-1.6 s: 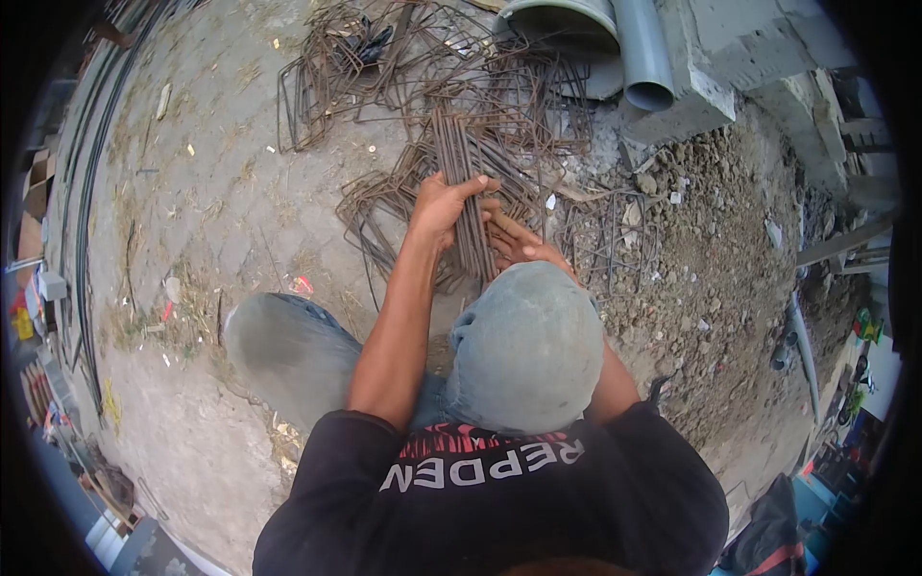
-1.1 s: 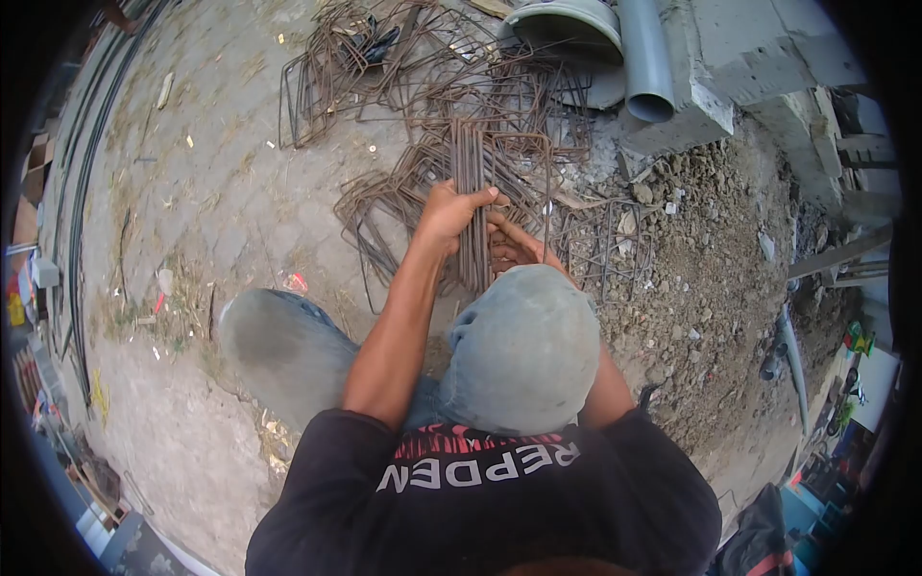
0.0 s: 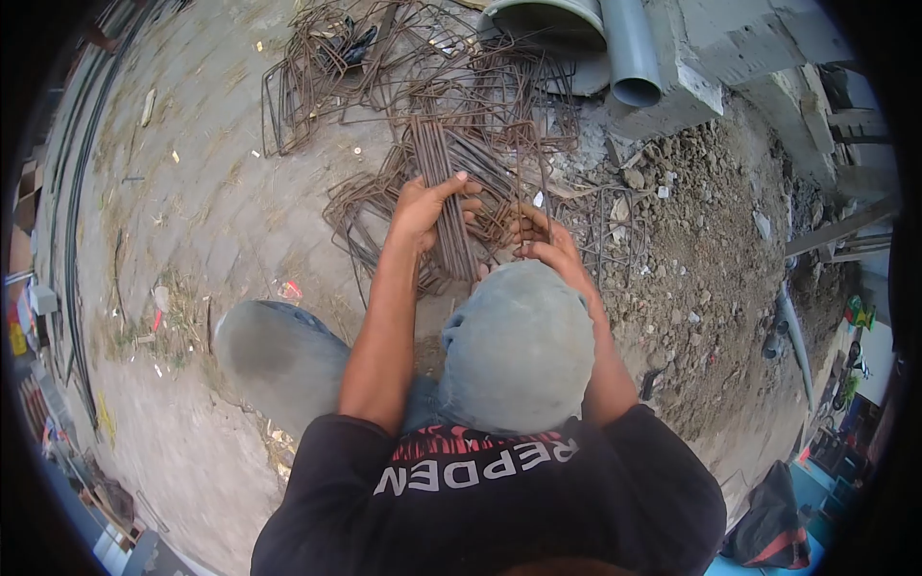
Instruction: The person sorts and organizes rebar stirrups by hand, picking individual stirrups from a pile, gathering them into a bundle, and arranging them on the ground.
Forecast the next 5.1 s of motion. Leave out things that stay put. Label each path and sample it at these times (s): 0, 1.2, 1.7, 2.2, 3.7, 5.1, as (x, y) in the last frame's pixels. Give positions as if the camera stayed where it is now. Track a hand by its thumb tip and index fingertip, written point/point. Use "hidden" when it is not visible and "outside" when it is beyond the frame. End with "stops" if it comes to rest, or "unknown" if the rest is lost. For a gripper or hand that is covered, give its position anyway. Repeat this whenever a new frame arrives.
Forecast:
bundle of rusty rebar stirrups: (444, 199) (427, 194) (414, 190) (409, 187) (431, 193) (501, 209)
small rusty rebar stirrup: (530, 194) (549, 125) hidden hidden hidden hidden
rusty rectangular rebar stirrup: hidden hidden (502, 106) (554, 57) (567, 126) (556, 220)
left hand: (466, 174)/(459, 177) (436, 163)/(438, 161) (419, 156)/(422, 156) (409, 153)/(415, 153) (436, 162)/(438, 163) (528, 214)/(516, 208)
right hand: (522, 250)/(513, 212) (531, 142)/(536, 146) (525, 113)/(523, 119) (631, 24)/(623, 23) (608, 115)/(596, 116) (592, 169)/(583, 170)

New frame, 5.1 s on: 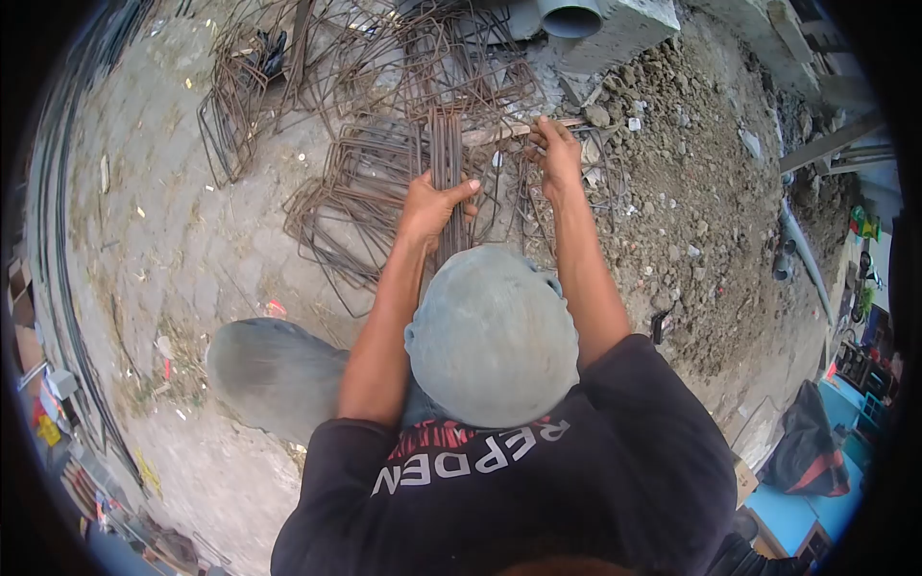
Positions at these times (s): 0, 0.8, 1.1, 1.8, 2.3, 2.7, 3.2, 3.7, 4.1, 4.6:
bundle of rusty rebar stirrups: (447, 184) (388, 181) (394, 154) (366, 168) (321, 169) (249, 184) (333, 176) (342, 161) (420, 174) (414, 168)
rusty rectangular rebar stirrup: (514, 180) (490, 176) (434, 175) (456, 173) (636, 124) (603, 101) (558, 74) (639, 64) (617, 40) (611, 56)
left hand: (477, 183)/(463, 178) (406, 142)/(392, 154) (429, 125)/(404, 135) (391, 135)/(382, 144) (309, 129)/(322, 136) (229, 152)/(245, 150) (349, 144)/(350, 142) (396, 160)/(381, 133) (456, 231)/(452, 177) (452, 187)/(438, 173)
right hand: (542, 116)/(533, 119) (508, 119)/(507, 112) (447, 140)/(447, 134) (475, 113)/(475, 116) (698, 111)/(694, 108) (687, 74)/(683, 70) (689, 38)/(673, 29) (837, 100)/(822, 75) (773, 68)/(761, 58) (773, 90)/(760, 78)

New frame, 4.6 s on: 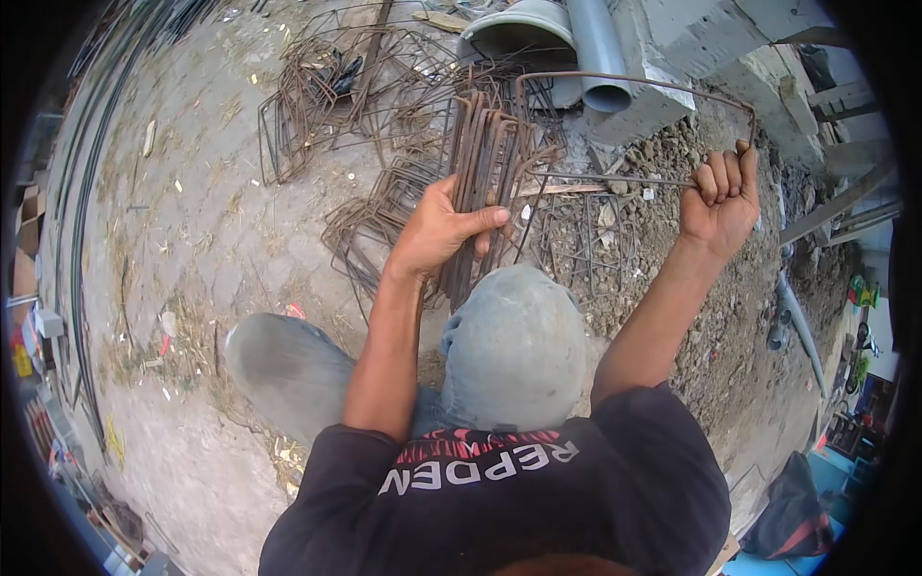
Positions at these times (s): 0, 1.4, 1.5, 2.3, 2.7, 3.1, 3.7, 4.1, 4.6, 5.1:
bundle of rusty rebar stirrups: (480, 194) (410, 202) (417, 201) (418, 202) (394, 202) (416, 207) (405, 200) (394, 190) (397, 196) (410, 198)
rusty rectangular rebar stirrup: (637, 130) (497, 200) (492, 208) (453, 220) hidden hidden hidden hidden hidden hidden
blue-gray rebar stirrup: hidden hidden hidden hidden hidden hidden (593, 235) (645, 175) (431, 181) (424, 174)
left hand: (508, 214)/(496, 202) (432, 170)/(431, 171) (440, 172)/(440, 172) (428, 165)/(431, 161) (392, 164)/(396, 153) (385, 159)/(392, 148) (395, 163)/(398, 152) (395, 164)/(403, 155) (399, 165)/(409, 159) (408, 163)/(417, 163)
right hand: (756, 155)/(745, 146) (512, 132)/(506, 139) (500, 136)/(495, 144) (463, 186)/(460, 179) (453, 256)/(456, 246) (441, 290)/(450, 193) (599, 254)/(604, 254) (643, 209)/(638, 213) (440, 191)/(443, 194) (445, 196)/(445, 193)

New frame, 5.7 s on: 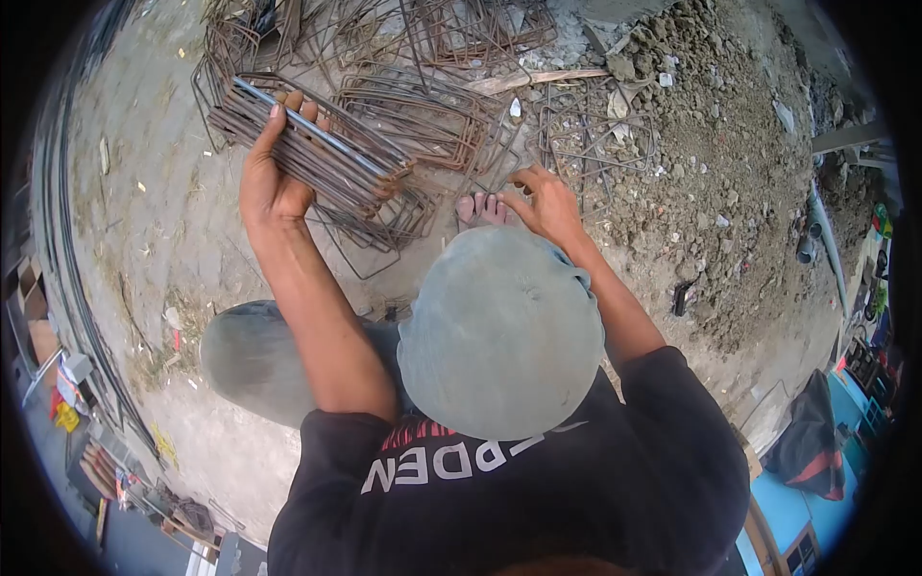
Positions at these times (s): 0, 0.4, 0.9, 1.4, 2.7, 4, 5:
bundle of rusty rebar stirrups: (310, 148) (314, 149) (314, 151) (299, 155) (338, 143) (352, 141) (358, 139)
blue-gray rebar stirrup: (314, 130) (316, 134) (321, 130) (301, 143) (341, 121) (360, 132) (372, 130)
thin rusty rebar stirrup: (519, 170) (519, 154) (510, 83) hidden hidden hidden hidden
rusty rectangular rebar stirrup: hidden hidden hidden hidden (596, 125) (615, 144) (445, 87)
left hand: (278, 109)/(285, 98) (281, 114)/(289, 103) (287, 112)/(299, 103) (268, 128)/(281, 113) (317, 106)/(331, 96) (325, 102)/(338, 94) (357, 104)/(369, 101)
right hand: (509, 193)/(516, 184) (547, 107)/(533, 107) (531, 46)/(540, 39) (488, 86)/(514, 81) (395, 179)/(379, 132) (642, 113)/(644, 120) (428, 39)/(443, 34)

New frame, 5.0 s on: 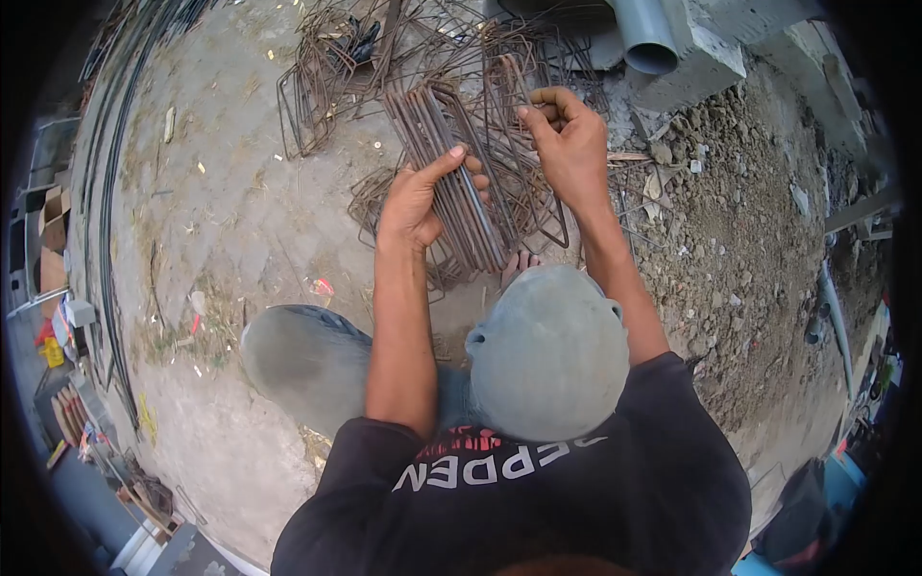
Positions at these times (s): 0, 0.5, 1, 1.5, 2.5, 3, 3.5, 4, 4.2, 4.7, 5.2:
bundle of rusty rebar stirrups: (451, 177) (420, 178) (441, 179) (450, 181) (408, 183) (420, 180) (428, 181) (440, 184) (453, 184) (449, 183) (430, 185)
blue-gray rebar stirrup: (464, 173) (433, 172) (455, 175) (462, 179) (420, 174) (430, 173) (440, 177) (453, 179) (466, 178) (461, 176) (441, 176)
rusty rectangular rebar stirrup: (530, 151) (555, 140) (536, 167) (484, 183) hidden hidden hidden hidden hidden hidden hidden
square rusty rebar stirrup: hidden hidden hidden hidden (573, 36) (567, 81) (561, 81) (530, 68) (527, 63) hidden hidden
left hand: (458, 148)/(465, 148) (415, 140)/(424, 139) (439, 141)/(449, 147) (446, 146)/(460, 143) (403, 152)/(413, 148) (409, 146)/(418, 144) (422, 147)/(431, 145) (439, 153)/(449, 155) (459, 154)/(468, 158) (454, 153)/(462, 154) (431, 152)/(443, 154)
right hand: (525, 110)/(534, 108) (572, 150)/(561, 147) (532, 191)/(533, 179) (500, 222)/(503, 197) (581, 80)/(568, 78) (592, 110)/(583, 104) (571, 101)/(561, 94) (562, 60)/(554, 54) (548, 52)/(541, 45) (547, 115)/(515, 79) (486, 97)/(508, 88)

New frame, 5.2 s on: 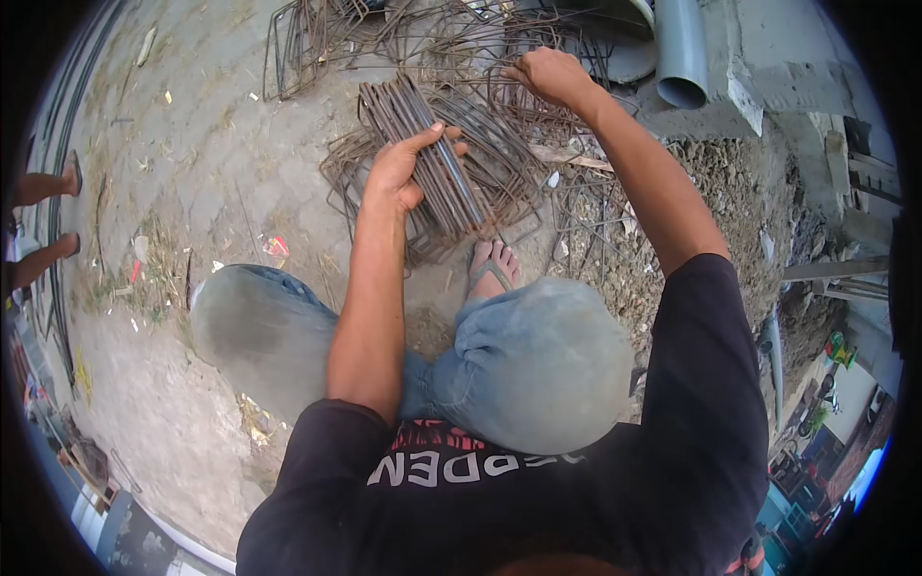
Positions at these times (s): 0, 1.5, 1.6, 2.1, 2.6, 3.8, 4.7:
bundle of rusty rebar stirrups: (428, 158) (505, 145) (507, 145) (501, 148) (404, 148) (379, 169) (404, 172)
blue-gray rebar stirrup: (442, 151) (520, 142) (523, 142) (515, 146) (422, 143) (401, 158) (455, 177)
thin rusty rebar stirrup: (511, 89) (527, 57) (530, 55) (549, 48) (500, 76) (430, 152) (444, 151)
left hand: (439, 124)/(448, 128) (522, 121)/(532, 121) (524, 120)/(534, 121) (520, 128)/(528, 126) (423, 119)/(431, 115) (393, 137)/(403, 130) (403, 130)/(423, 129)
right hand: (505, 79)/(528, 76) (564, 62)/(567, 88) (565, 64)/(568, 86) (592, 33)/(596, 50) (571, 108)/(556, 94) (428, 150)/(428, 155) (429, 172)/(437, 165)

